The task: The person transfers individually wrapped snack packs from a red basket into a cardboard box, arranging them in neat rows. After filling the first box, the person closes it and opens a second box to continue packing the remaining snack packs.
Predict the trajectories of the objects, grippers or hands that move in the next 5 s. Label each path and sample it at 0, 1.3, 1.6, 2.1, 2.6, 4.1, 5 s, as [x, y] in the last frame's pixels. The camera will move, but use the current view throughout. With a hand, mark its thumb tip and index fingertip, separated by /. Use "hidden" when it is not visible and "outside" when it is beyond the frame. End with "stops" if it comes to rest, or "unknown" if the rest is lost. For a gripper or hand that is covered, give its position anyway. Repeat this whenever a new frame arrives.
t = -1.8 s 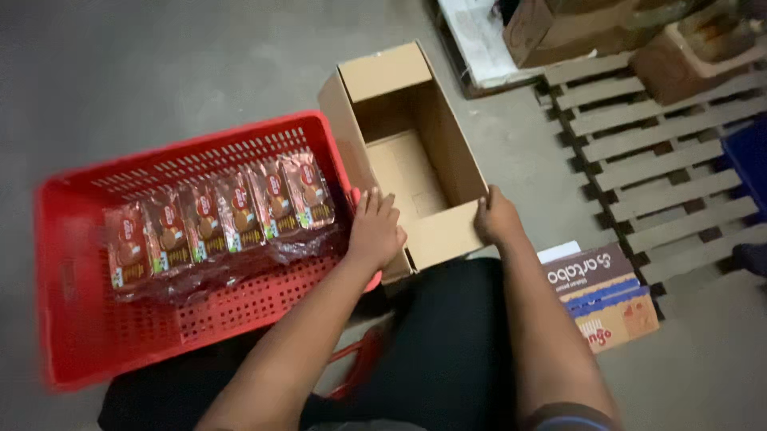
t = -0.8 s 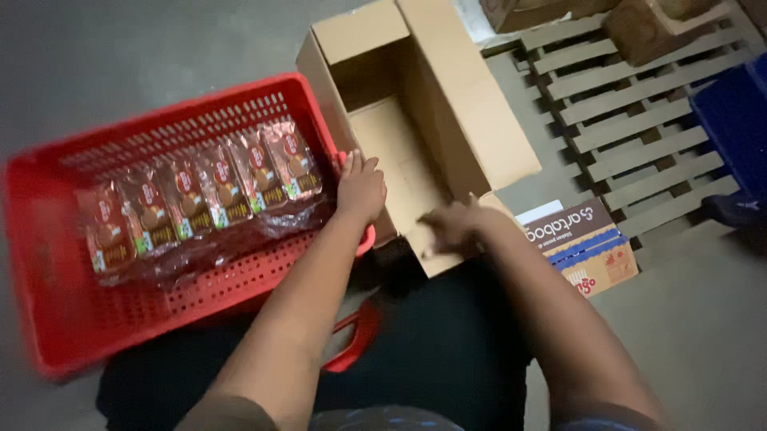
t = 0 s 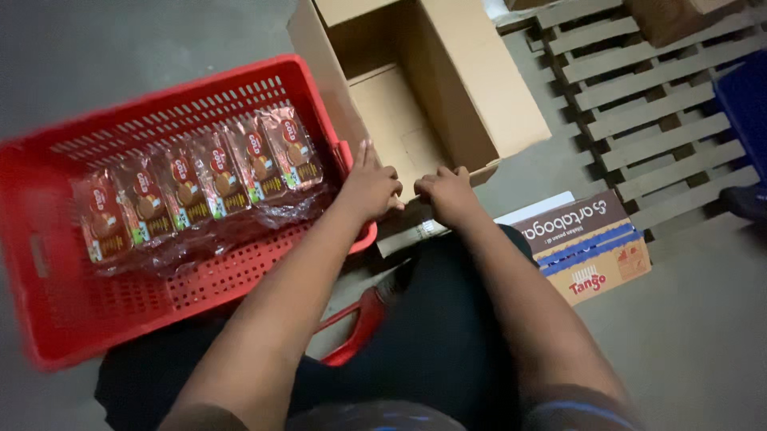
open brown cardboard box: [405, 96] [411, 113] [395, 86] [388, 89] [394, 97] stops
left hand: [405, 206]/[396, 193] [384, 151]/[379, 148] [385, 148]/[379, 147] [381, 136]/[368, 150] [383, 142]/[379, 148] [290, 253]/[291, 251] [281, 251]/[282, 253]
right hand: [421, 202]/[423, 197] [382, 84]/[377, 61] [361, 19]/outside [363, 6]/[354, 10] [430, 69]/[466, 34] [421, 240]/[408, 238] [345, 227]/[340, 216]

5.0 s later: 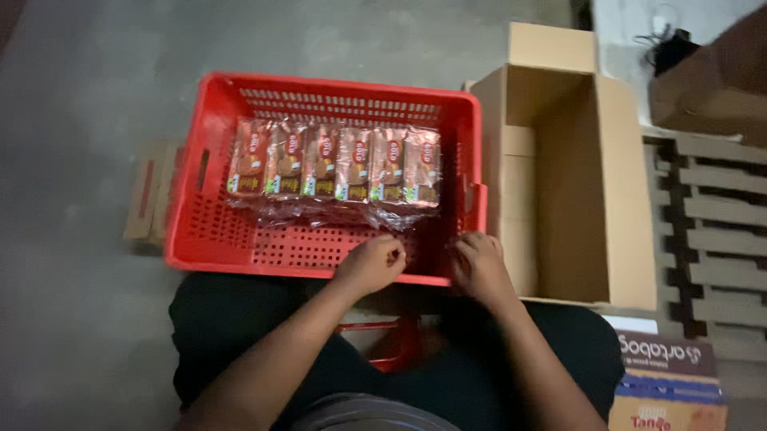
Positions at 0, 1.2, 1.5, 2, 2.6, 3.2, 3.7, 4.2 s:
wrapped bundle of Gold biscuit packs: [405, 166] [411, 172] [409, 207] [411, 176] [526, 215] [587, 243] [541, 241] [536, 253]
left hand: [401, 258]/[398, 260] [391, 201]/[390, 207] [385, 206]/[387, 205] [397, 244]/[406, 245] [445, 277]/[427, 291] [533, 264]/[535, 226] [492, 267]/[497, 247] [521, 239]/[526, 223]
right hand: [455, 261]/[454, 249] [452, 271]/[449, 259] [452, 261]/[449, 256] [483, 234]/[445, 230] [560, 264]/[561, 250] [630, 244]/[628, 239] [590, 243]/[595, 247] [575, 245]/[572, 250]

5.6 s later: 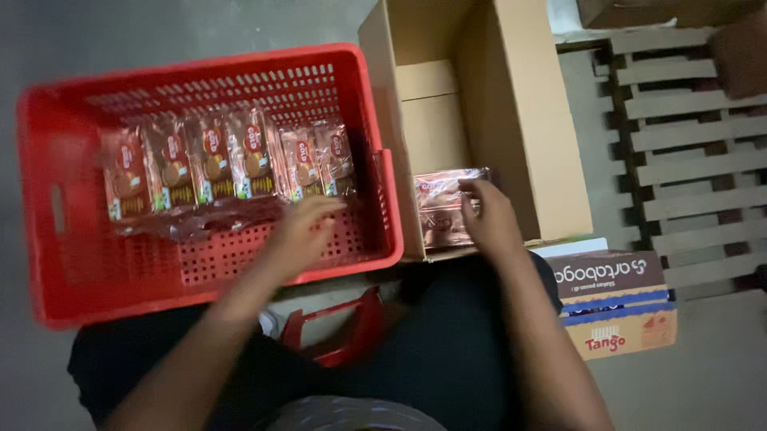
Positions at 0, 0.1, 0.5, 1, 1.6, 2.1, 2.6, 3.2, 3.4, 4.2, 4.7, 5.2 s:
wrapped bundle of Gold biscuit packs: [234, 156] [234, 156] [234, 156] [239, 153] [234, 170] [264, 184] [362, 244] [448, 267] [480, 245] [458, 111] [451, 125] [447, 135]
left hand: [328, 221]/[340, 208] [294, 219]/[306, 209] [188, 225]/[195, 215] [238, 176]/[222, 182] [222, 179]/[221, 184] [256, 208]/[268, 226] [369, 295]/[370, 323] [360, 274]/[343, 236] [416, 261]/[403, 236] [418, 131]/[406, 133] [425, 141]/[411, 117] [423, 144]/[422, 132]
right hand: [460, 200]/[454, 187] [444, 206]/[435, 193] [348, 259]/[343, 242] [369, 256]/[366, 241] [355, 258]/[360, 259] [304, 248]/[338, 210] [394, 255]/[442, 214] [501, 298]/[520, 256] [522, 276]/[534, 245] [529, 95]/[535, 75] [499, 77]/[518, 89] [468, 144]/[478, 107]

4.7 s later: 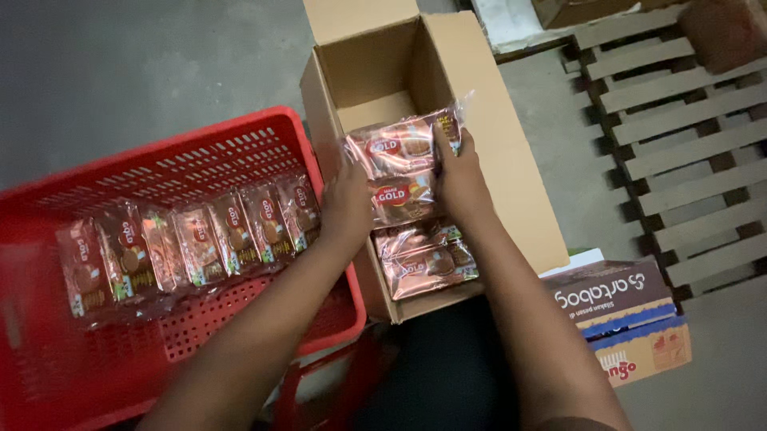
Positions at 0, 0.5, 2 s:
wrapped bundle of Gold biscuit packs: [401, 168] [403, 175] [405, 186]
left hand: [374, 190]/[356, 168] [373, 193]/[372, 180] [359, 193]/[365, 195]
right hand: [427, 125]/[459, 126] [421, 186]/[427, 145] [403, 218]/[407, 182]

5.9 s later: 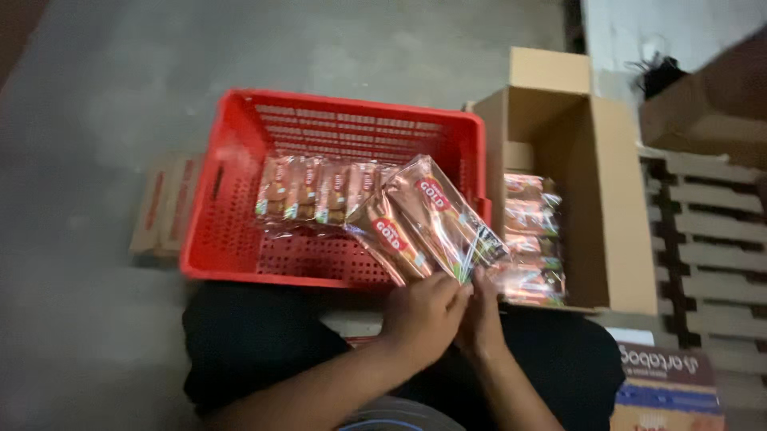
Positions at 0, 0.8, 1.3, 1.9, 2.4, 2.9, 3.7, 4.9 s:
wrapped bundle of Gold biscuit packs: [425, 225] [590, 269] [581, 135] [542, 125] [535, 132] [524, 143] stops
left hand: [467, 289]/[454, 300] [534, 252]/[522, 229] [532, 140]/[530, 145] [505, 135]/[501, 140] [503, 140]/[498, 144] [512, 146]/[502, 142] [510, 138]/[504, 142] [323, 249]/[327, 236]
right hand: [480, 272]/[453, 262] [642, 268]/[633, 260] [620, 141]/[632, 131] [562, 133]/[574, 107] [545, 142]/[548, 126] [523, 166]/[534, 150] [518, 190]/[529, 169] [500, 251]/[493, 239]

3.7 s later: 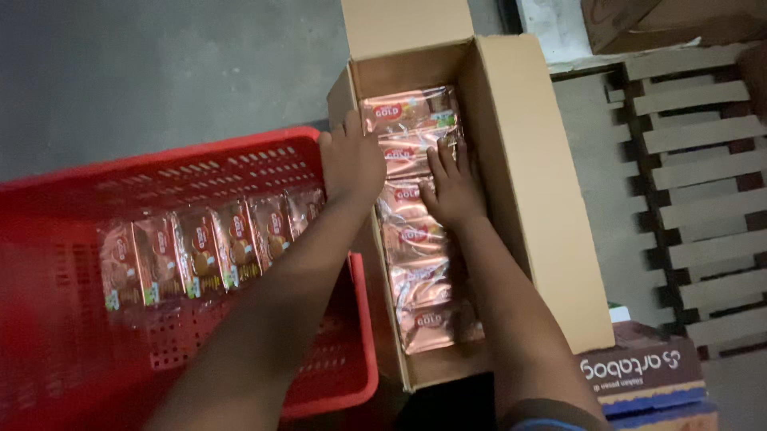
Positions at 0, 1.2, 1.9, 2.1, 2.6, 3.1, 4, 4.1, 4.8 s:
wrapped bundle of Gold biscuit packs: [289, 227] [289, 227] [289, 227] [289, 227] [299, 227] [297, 223] outside outside [314, 412]
left hand: [373, 139]/[370, 143] [149, 381]/[150, 361] [208, 314]/[207, 307] [258, 269]/[259, 279] [284, 262]/[296, 280] [288, 254]/[297, 265] outside outside outside
right hand: [421, 188]/[431, 154] [379, 328]/[366, 316] [327, 368]/[331, 349] [327, 374]/[333, 356] [318, 391]/[326, 385] [317, 383]/[328, 378] [332, 397]/[346, 328] outside/[352, 355] outside

